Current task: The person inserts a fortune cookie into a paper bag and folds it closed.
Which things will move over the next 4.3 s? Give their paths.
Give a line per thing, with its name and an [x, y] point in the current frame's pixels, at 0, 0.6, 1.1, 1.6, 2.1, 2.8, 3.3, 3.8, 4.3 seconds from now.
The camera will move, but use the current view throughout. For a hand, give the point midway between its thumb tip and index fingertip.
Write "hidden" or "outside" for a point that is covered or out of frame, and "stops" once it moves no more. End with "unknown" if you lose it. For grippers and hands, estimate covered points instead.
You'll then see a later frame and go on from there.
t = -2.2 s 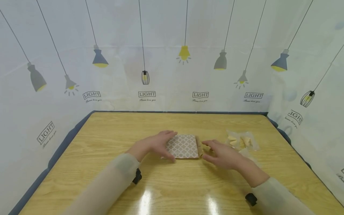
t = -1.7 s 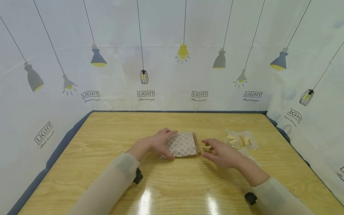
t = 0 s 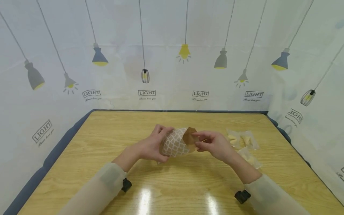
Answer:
wrapped fortune cookie: [249, 159] [249, 159] [249, 159] [249, 159] [247, 161] [230, 144] [210, 138] [200, 136] [194, 138]
right hand: [194, 138] [200, 137] [233, 141] [247, 151] [242, 156] [228, 140] [211, 135] [202, 133] [198, 134]

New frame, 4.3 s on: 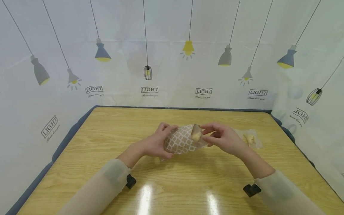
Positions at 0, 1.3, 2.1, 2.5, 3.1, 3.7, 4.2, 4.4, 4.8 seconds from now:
wrapped fortune cookie: [250, 139] [250, 139] [250, 139] [250, 139] [250, 140] [259, 143] [247, 140] [237, 138] [224, 137]
right hand: [201, 132] [198, 137] [237, 137] [254, 133] [248, 135] [251, 137] [242, 136] [232, 135] [221, 131]

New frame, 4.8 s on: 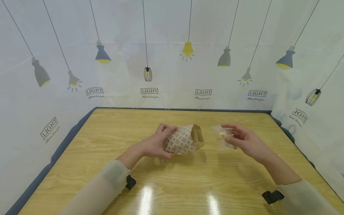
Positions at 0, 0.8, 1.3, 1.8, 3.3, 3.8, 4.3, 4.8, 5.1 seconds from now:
wrapped fortune cookie: [224, 137] [204, 138] [200, 138] [198, 138] [196, 140] hidden hidden hidden hidden
right hand: [221, 131] [206, 134] [203, 134] [203, 133] [199, 137] [197, 137] [220, 130] [231, 131] [227, 132]

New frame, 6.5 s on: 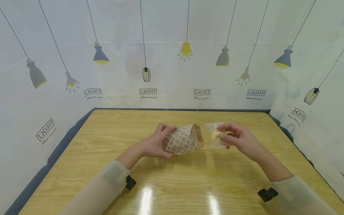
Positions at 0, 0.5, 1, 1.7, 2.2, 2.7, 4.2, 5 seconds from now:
wrapped fortune cookie: [216, 136] [210, 137] [204, 138] [200, 137] [197, 137] [197, 137] [194, 136] hidden
right hand: [217, 132] [213, 132] [207, 133] [203, 133] [203, 130] [201, 133] [199, 133] [195, 134]

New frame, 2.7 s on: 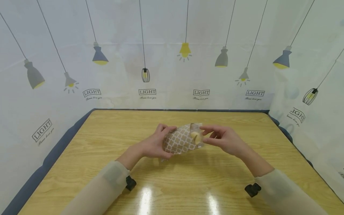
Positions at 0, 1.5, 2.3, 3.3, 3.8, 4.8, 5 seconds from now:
patterned brown paper bag: [179, 140] [180, 141] [181, 142] [180, 127] [189, 130] [186, 135] [186, 136]
left hand: [175, 140] [175, 140] [176, 140] [175, 131] [180, 127] [174, 131] [174, 131]
right hand: [201, 133] [198, 133] [194, 135] [198, 125] [194, 126] [199, 132] [200, 133]

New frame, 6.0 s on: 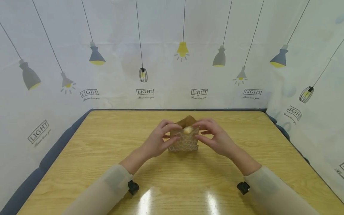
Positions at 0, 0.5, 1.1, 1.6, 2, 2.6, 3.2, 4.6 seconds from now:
patterned brown paper bag: [184, 137] [183, 137] [183, 139] [184, 140] [185, 143] [184, 142] [186, 142] [187, 153]
left hand: [180, 133] [180, 134] [180, 131] [177, 124] [180, 130] [180, 128] [180, 131] [178, 135]

